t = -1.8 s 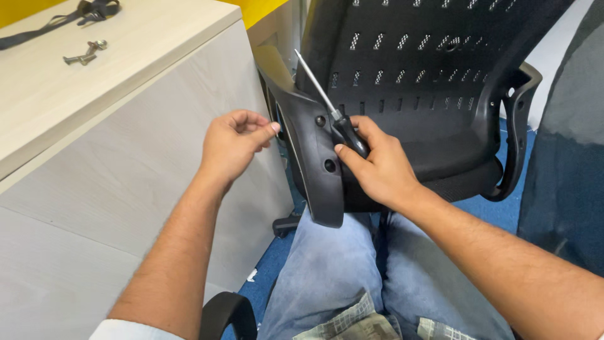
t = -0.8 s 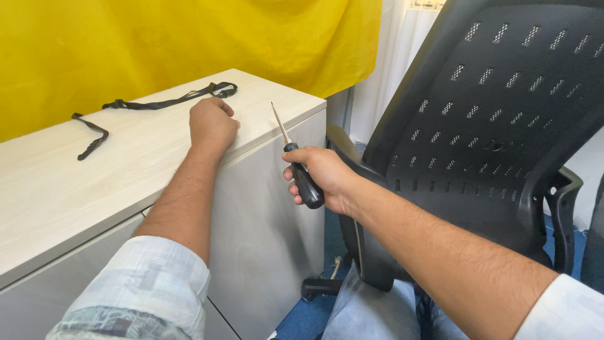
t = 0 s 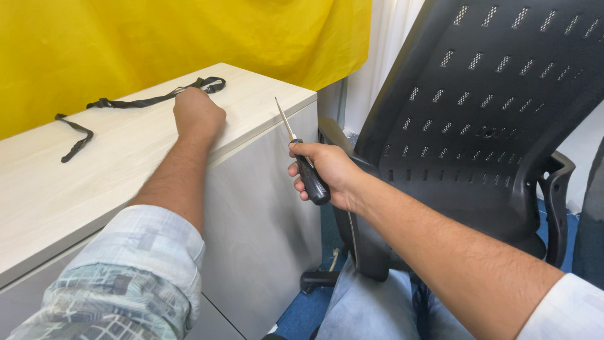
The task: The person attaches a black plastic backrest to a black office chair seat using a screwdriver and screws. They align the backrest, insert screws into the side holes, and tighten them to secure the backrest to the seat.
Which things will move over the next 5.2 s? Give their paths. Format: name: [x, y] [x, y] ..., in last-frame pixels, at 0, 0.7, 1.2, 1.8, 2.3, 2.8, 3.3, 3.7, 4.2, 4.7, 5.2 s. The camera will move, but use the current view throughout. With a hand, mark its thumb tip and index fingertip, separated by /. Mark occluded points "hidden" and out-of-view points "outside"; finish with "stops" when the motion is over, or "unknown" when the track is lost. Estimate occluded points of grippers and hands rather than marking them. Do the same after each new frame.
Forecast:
black-handled screwdriver: [298, 149] [394, 198] [433, 219] [519, 213] [492, 212] [512, 199] [576, 196] [574, 204] [587, 215] [580, 226] [583, 230]
black office chair with perforated backrest: [453, 175] [453, 175] [448, 167] [448, 161] [451, 159] stops
small silver screw: hidden [357, 199] [398, 224] [435, 223] [463, 222] [466, 213] hidden hidden hidden hidden [401, 271]
left hand: [212, 111]/[212, 108] [356, 201]/[353, 204] [361, 215]/[345, 208] [372, 187]/[367, 187] [438, 205]/[429, 201] [460, 207]/[460, 209] [400, 181]/[409, 178] [419, 190]/[428, 190] [421, 199]/[432, 203] [476, 250]/[479, 254] [406, 228]/[408, 254]
right hand: [291, 146]/[291, 157] [366, 206]/[360, 201] [402, 227]/[399, 232] [493, 207]/[491, 208] [471, 215]/[460, 209] [496, 204]/[488, 205] [565, 181]/[555, 187] [571, 179]/[546, 191] [579, 196]/[556, 201] [574, 202]/[550, 204] [579, 196]/[544, 206]

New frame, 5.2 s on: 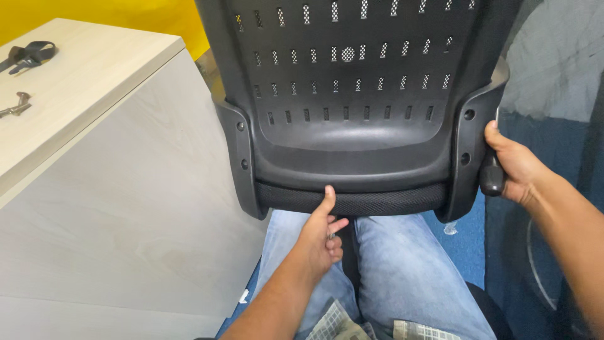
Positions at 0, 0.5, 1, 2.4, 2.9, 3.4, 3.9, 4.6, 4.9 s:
black-handled screwdriver: [494, 155] [496, 158] [492, 159] [483, 159] [476, 157] [482, 156] [496, 162] [472, 174] [471, 177]
black office chair with perforated backrest: [349, 113] [348, 120] [343, 127] [336, 119] [329, 122] [333, 118] [340, 118] stops
left hand: [328, 188]/[337, 213] [311, 182]/[329, 205] [361, 204]/[337, 208] [424, 172]/[403, 180] [444, 157]/[426, 173] [452, 160]/[427, 175] [452, 156]/[426, 173] [446, 146]/[434, 166] [447, 146]/[433, 165]
right hand: [489, 122]/[460, 138] [490, 123]/[461, 139] [485, 125]/[460, 140] [473, 118]/[445, 138] [470, 117]/[442, 137] [476, 119]/[449, 139] [466, 171]/[468, 171] [439, 181]/[475, 153] [436, 179]/[475, 152]

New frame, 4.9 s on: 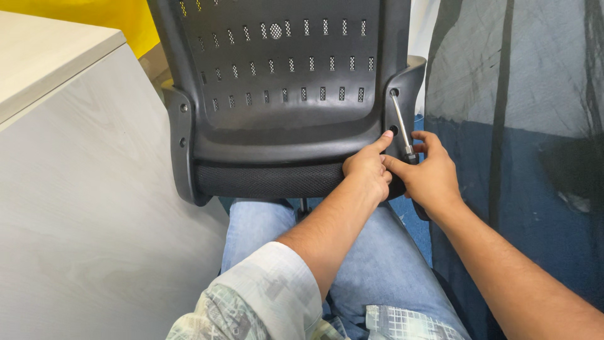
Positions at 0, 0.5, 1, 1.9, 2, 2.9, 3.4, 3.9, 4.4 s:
black-handled screwdriver: [412, 157] [396, 150] [427, 141] [398, 152] [391, 162] [439, 131] [422, 131] [419, 126] [419, 126]
small silver screw: hidden hidden hidden [371, 172] [372, 171] [404, 131] [394, 136] stops
left hand: [390, 131]/[380, 150] [388, 129]/[378, 152] [390, 131]/[378, 151] [330, 128]/[381, 159] [332, 125]/[385, 157] [386, 143]/[379, 155] [390, 145]/[385, 160] [393, 144]/[386, 157] [396, 144]/[389, 160]
right hand: [383, 161]/[414, 135] [381, 153]/[390, 143] [404, 135]/[408, 137] [386, 167]/[384, 161] [382, 172]/[379, 162] [406, 136]/[407, 136] [397, 139]/[401, 141] [398, 136]/[402, 136] [400, 135]/[412, 133]

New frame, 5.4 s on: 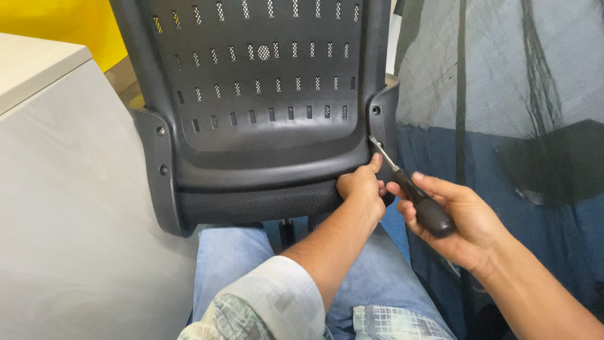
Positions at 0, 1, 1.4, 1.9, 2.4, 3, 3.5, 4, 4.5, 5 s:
black-handled screwdriver: [406, 184] [412, 191] [415, 181] [418, 170] [415, 166] [422, 161] [409, 173] [407, 168] [420, 161] [419, 152]
left hand: [378, 153]/[376, 168] [377, 157]/[368, 163] [377, 156]/[369, 165] [383, 157]/[372, 170] [379, 157]/[368, 172] stops
right hand: [417, 178]/[397, 182] [418, 203]/[412, 193] [422, 210]/[422, 183] [426, 186]/[433, 168] [424, 177]/[431, 159] [437, 178]/[447, 155] [414, 193]/[427, 165] [412, 185]/[433, 164] [439, 171]/[455, 169] [436, 167]/[450, 142]

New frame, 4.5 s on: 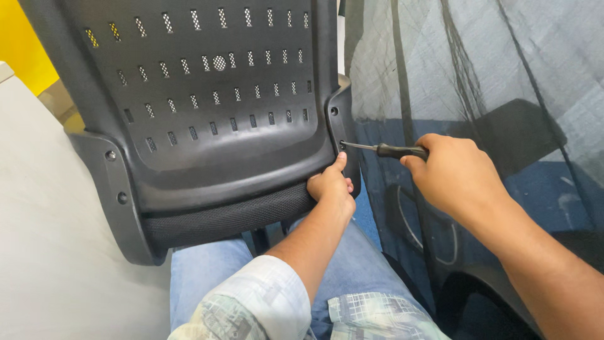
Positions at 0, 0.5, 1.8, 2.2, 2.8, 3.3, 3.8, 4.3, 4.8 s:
black-handled screwdriver: [388, 150] [386, 142] [381, 146] [383, 146] [376, 146] [374, 155] [378, 150] [381, 146] [383, 147]
right hand: [406, 158]/[420, 154] [402, 154]/[412, 130] [394, 156]/[403, 137] [392, 161]/[408, 133] [385, 144]/[407, 139] [378, 154]/[404, 156] [385, 156]/[402, 150] [391, 150]/[407, 143] [397, 163]/[404, 138]

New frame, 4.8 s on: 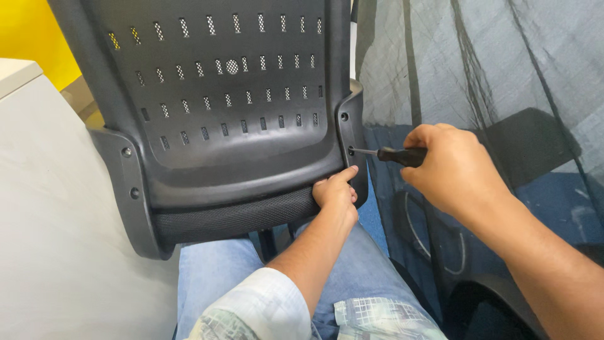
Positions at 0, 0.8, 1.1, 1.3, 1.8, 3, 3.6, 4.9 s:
black-handled screwdriver: [391, 154] [390, 158] [384, 162] [388, 157] [384, 155] [390, 152] [384, 153] [382, 173]
right hand: [405, 170]/[412, 146] [402, 168]/[420, 165] [392, 167]/[413, 158] [403, 174]/[412, 144] [386, 158]/[412, 150] [402, 140]/[415, 151] [396, 160]/[412, 155] [393, 190]/[400, 182]

